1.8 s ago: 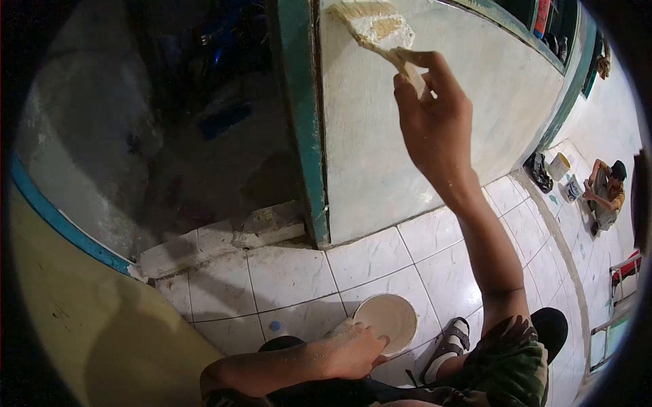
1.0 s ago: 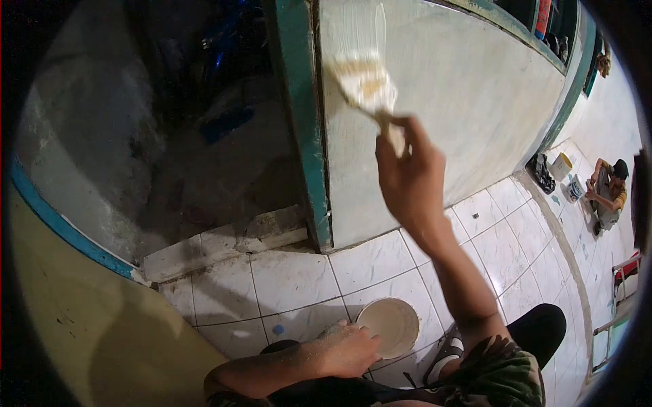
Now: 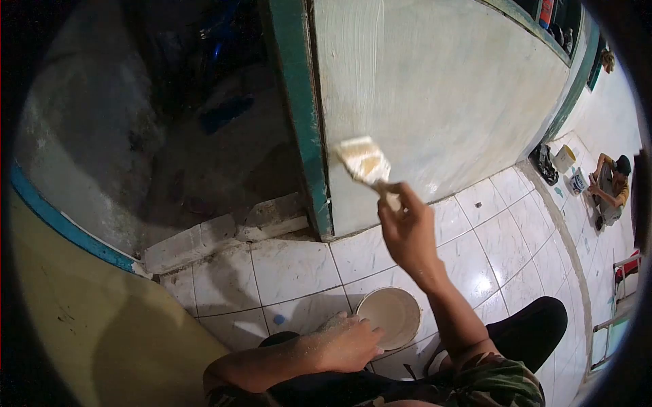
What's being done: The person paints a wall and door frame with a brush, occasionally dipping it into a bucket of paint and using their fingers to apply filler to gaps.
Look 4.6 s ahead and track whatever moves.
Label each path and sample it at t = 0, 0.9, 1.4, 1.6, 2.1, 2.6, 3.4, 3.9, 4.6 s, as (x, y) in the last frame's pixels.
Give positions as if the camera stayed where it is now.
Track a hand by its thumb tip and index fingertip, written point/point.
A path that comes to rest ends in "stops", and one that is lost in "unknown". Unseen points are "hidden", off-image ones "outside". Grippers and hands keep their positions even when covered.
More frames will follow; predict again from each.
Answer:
wide paint brush: (371, 169) (426, 90) (410, 117) (444, 99) (446, 72) (432, 155) (410, 184) (407, 146) (372, 196)
left hand: (378, 353)/(372, 337) (380, 349)/(375, 333) (384, 347)/(378, 330) (386, 344)/(380, 328) (393, 338)/(385, 324) (397, 339)/(390, 324) (397, 339)/(390, 323) (395, 345)/(387, 326) (385, 349)/(376, 333)
right hand: (382, 203)/(385, 189) (443, 134)/(445, 117) (422, 154)/(427, 143) (458, 141)/(460, 130) (454, 111)/(460, 99) (449, 171)/(446, 161) (416, 207)/(418, 200) (428, 161)/(424, 150) (378, 220)/(382, 213)

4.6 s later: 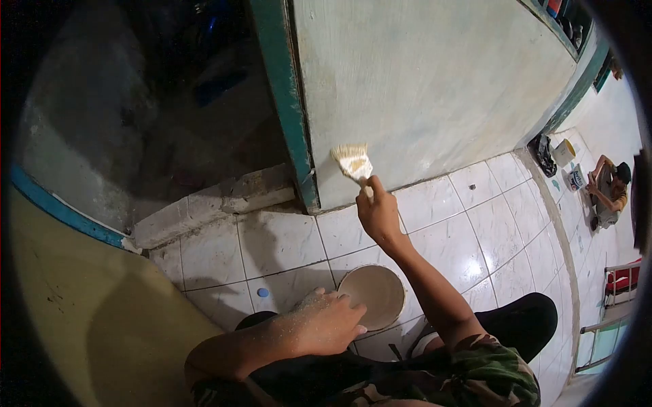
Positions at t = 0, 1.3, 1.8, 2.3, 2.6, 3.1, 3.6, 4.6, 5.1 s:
wide paint brush: (357, 167) (332, 161) (347, 108) (342, 141) (344, 201) (389, 53) (362, 190) (401, 109) (399, 169)
right hand: (362, 193)/(366, 186) (340, 191)/(341, 176) (366, 127)/(366, 115) (349, 173)/(352, 166) (352, 212)/(353, 206) (406, 95)/(409, 82) (370, 209)/(371, 204) (403, 141)/(407, 135) (408, 179)/(410, 175)

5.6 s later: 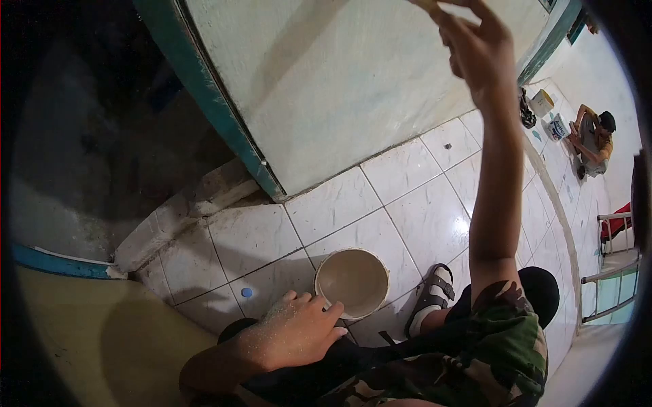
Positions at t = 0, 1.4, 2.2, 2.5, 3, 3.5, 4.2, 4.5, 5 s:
wide paint brush: (428, 6) (339, 279) (353, 274) (350, 276) (336, 279) (374, 272) (370, 275) (368, 265) (313, 195)
left hand: (341, 332)/(335, 310) (323, 350)/(309, 336) (313, 344)/(313, 325) (326, 344)/(319, 324) (320, 342)/(318, 323) (331, 341)/(314, 331) stops
right hand: (440, 6)/outside (356, 293)/(343, 285) (372, 268)/(381, 269) (373, 278)/(374, 273) (356, 287)/(352, 283) (402, 269)/(397, 259) (402, 264)/(396, 255) (397, 257)/(395, 250) (332, 216)/(338, 214)

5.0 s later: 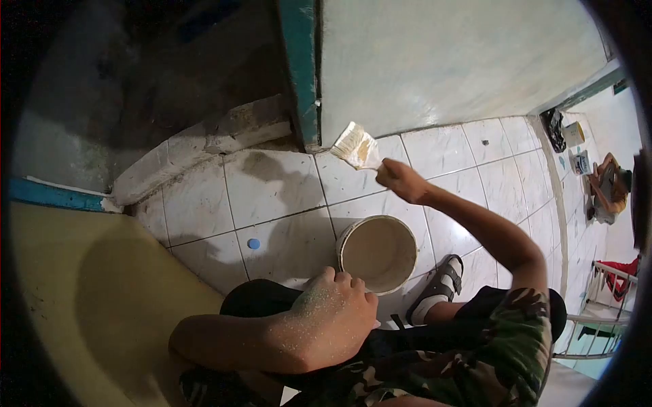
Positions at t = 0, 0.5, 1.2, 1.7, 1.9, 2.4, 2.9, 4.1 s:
wide paint brush: (362, 152) (348, 162) (347, 144) (350, 160) (344, 162) (341, 154) (367, 146) (394, 94)
right hand: (378, 179)/(383, 178) (349, 184)/(356, 190) (347, 168)/(354, 175) (349, 182)/(356, 188) (342, 182)/(349, 188) (337, 173)/(343, 181) (366, 169)/(372, 177) (397, 126)/(405, 137)

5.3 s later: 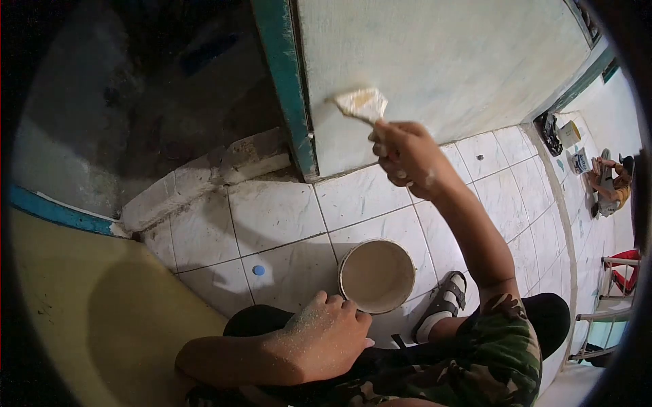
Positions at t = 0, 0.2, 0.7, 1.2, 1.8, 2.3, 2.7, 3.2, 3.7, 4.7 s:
wide paint brush: (366, 106) (366, 89) (349, 161) (367, 165) (417, 63) (384, 169) (381, 172) (422, 90) (404, 111) (382, 110)
left hand: (369, 342)/(352, 322) (365, 344)/(350, 322) (367, 343)/(350, 324) (370, 344)/(353, 322) (372, 335)/(354, 316) (372, 335)/(355, 316) (375, 334)/(356, 317) (372, 332)/(356, 315) (372, 336)/(353, 319) (366, 254)/(356, 254)
right hand: (378, 119)/(373, 141) (381, 114)/(371, 137) (358, 175)/(359, 188) (373, 171)/(372, 185) (434, 92)/(426, 113) (391, 181)/(391, 193) (386, 182)/(386, 192) (442, 107)/(439, 126) (413, 134)/(407, 146) (413, 124)/(417, 145)

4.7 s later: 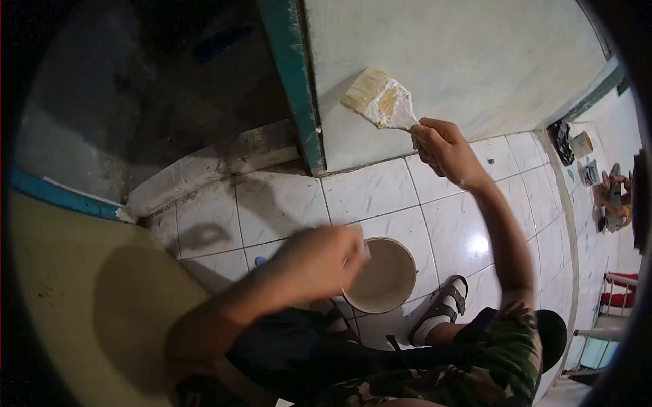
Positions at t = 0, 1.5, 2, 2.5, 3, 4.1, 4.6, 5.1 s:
wide paint brush: (388, 106) (461, 177) (462, 180) (464, 181) (461, 181) (459, 182) stops
left hand: (364, 253)/(354, 252) (302, 147)/(296, 147) (307, 145)/(299, 145) (304, 144)/(299, 145) (308, 144)/(311, 146) (306, 138)/(307, 142) (311, 138)/(313, 142) (300, 169)/(298, 172)
right hand: (420, 122)/(423, 144) (484, 186)/(488, 205) (484, 188)/(489, 206) (485, 189)/(491, 207) (484, 190)/(490, 207) (480, 190)/(487, 207) stops

